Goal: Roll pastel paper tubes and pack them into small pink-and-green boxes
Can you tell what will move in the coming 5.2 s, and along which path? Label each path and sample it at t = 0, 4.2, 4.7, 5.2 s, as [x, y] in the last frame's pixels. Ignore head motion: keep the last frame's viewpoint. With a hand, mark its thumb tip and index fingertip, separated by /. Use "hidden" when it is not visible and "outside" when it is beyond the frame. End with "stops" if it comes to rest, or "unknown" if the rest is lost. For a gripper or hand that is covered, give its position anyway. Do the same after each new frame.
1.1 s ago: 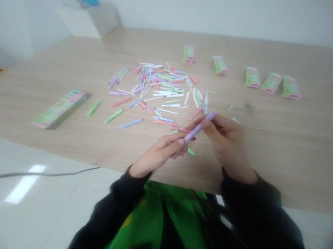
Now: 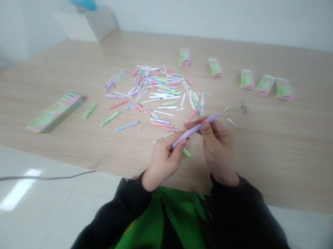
long pink-and-green box: [56, 113] [121, 152] hidden hidden
left hand: [186, 138]/[190, 139] [120, 183]/[134, 148] unknown
right hand: [199, 121]/[193, 123] [118, 163]/[137, 177] [117, 190]/[114, 204] [117, 171]/[104, 180]

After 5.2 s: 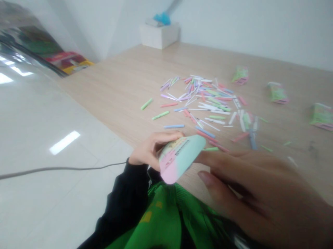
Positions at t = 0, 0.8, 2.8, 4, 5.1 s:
long pink-and-green box: hidden [183, 152] [126, 99] stops
green pen barrel: [147, 104] [147, 104] [244, 129] [267, 135] [236, 142]
small green pen plunger: hidden hidden [269, 148] [269, 148] [262, 149]
right hand: [205, 172]/[188, 173] [202, 164]/[209, 181] outside/[294, 231] [285, 159]/[288, 164] [267, 149]/[266, 148]

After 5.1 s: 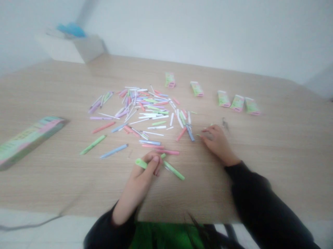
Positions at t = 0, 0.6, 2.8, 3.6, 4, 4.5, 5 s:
green pen barrel: [142, 164] [138, 156] [72, 162] [106, 196] [110, 206] [134, 180] [159, 161]
small green pen plunger: [200, 136] hidden [101, 151] [150, 180] [158, 187] [178, 165] [192, 149]
left hand: [160, 155]/[157, 170] [157, 153]/[160, 156] [92, 147]/[110, 157] [144, 178]/[144, 188] [149, 185]/[149, 193] [172, 182]/[163, 174] [169, 160]/[177, 157]
right hand: [202, 134]/[202, 134] [186, 140]/[186, 136] [103, 97]/[103, 101] [162, 179]/[158, 191] [170, 182]/[166, 196] [172, 181]/[159, 188] [189, 150]/[183, 149]

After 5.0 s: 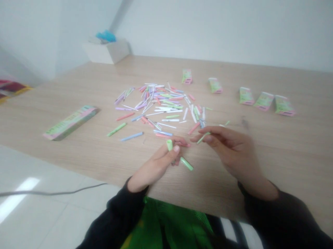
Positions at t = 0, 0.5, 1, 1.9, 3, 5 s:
green pen barrel: [170, 146] [182, 152] [185, 152] [171, 143] [154, 140] [151, 137]
small green pen plunger: [203, 138] [197, 142] [191, 146] hidden hidden hidden
left hand: [180, 145]/[187, 146] [191, 153]/[196, 154] [190, 155]/[197, 158] [174, 136]/[180, 145] [160, 143]/[161, 147] [154, 136]/[156, 147]
right hand: [199, 138]/[194, 136] [191, 143]/[182, 144] [196, 140]/[186, 144] [208, 136]/[200, 134] [226, 121]/[221, 120] unknown

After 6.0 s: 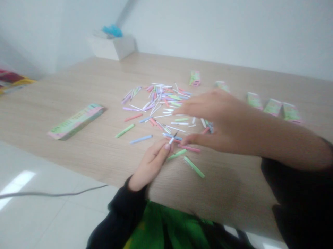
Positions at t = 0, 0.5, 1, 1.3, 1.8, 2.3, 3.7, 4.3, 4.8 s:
white pen refill: [172, 139] [182, 146] [179, 151] [167, 148] [155, 145] [160, 144] [189, 160] [182, 158] [161, 148]
left hand: [170, 143]/[168, 156] [187, 150]/[186, 160] [184, 153]/[177, 166] [169, 149]/[164, 163] [157, 146]/[152, 161] [162, 145]/[156, 161] [191, 163]/[182, 177] [184, 160]/[177, 176] [163, 150]/[156, 166]
right hand: [184, 134]/[178, 127] [241, 132]/[237, 131] [244, 129]/[236, 127] [228, 121]/[221, 119] [211, 109]/[213, 107] unknown

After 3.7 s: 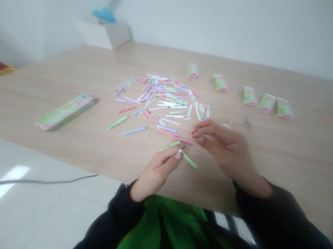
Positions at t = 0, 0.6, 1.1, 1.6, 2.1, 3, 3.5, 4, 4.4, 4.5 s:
green pen barrel with clip: [189, 160] [189, 160] [184, 154] [197, 141] [201, 145] [201, 145] [201, 145] [201, 145] hidden hidden
green tapered pen tube: [176, 113] [176, 113] [176, 113] [176, 113] [176, 113] [175, 111] [168, 115] [172, 131] [188, 142] [194, 143]
white pen refill: [181, 150] [174, 148] [153, 139] [143, 134] [143, 137] [144, 135] [155, 139] [163, 146] hidden hidden
left hand: [182, 152]/[174, 167] [176, 149]/[169, 166] [156, 141]/[149, 156] [145, 135]/[141, 150] [144, 137]/[141, 153] [145, 136]/[142, 151] [156, 140]/[150, 156] [165, 148]/[159, 161] [183, 165]/[188, 167] [187, 164]/[193, 164]
right hand: [193, 138]/[190, 141] [188, 143]/[186, 128] [188, 159]/[191, 162] [202, 141]/[203, 138] [182, 109]/[179, 111] [179, 112]/[179, 114] [171, 117]/[172, 118] [173, 133]/[173, 134] [180, 147]/[183, 148] [187, 148]/[188, 147]

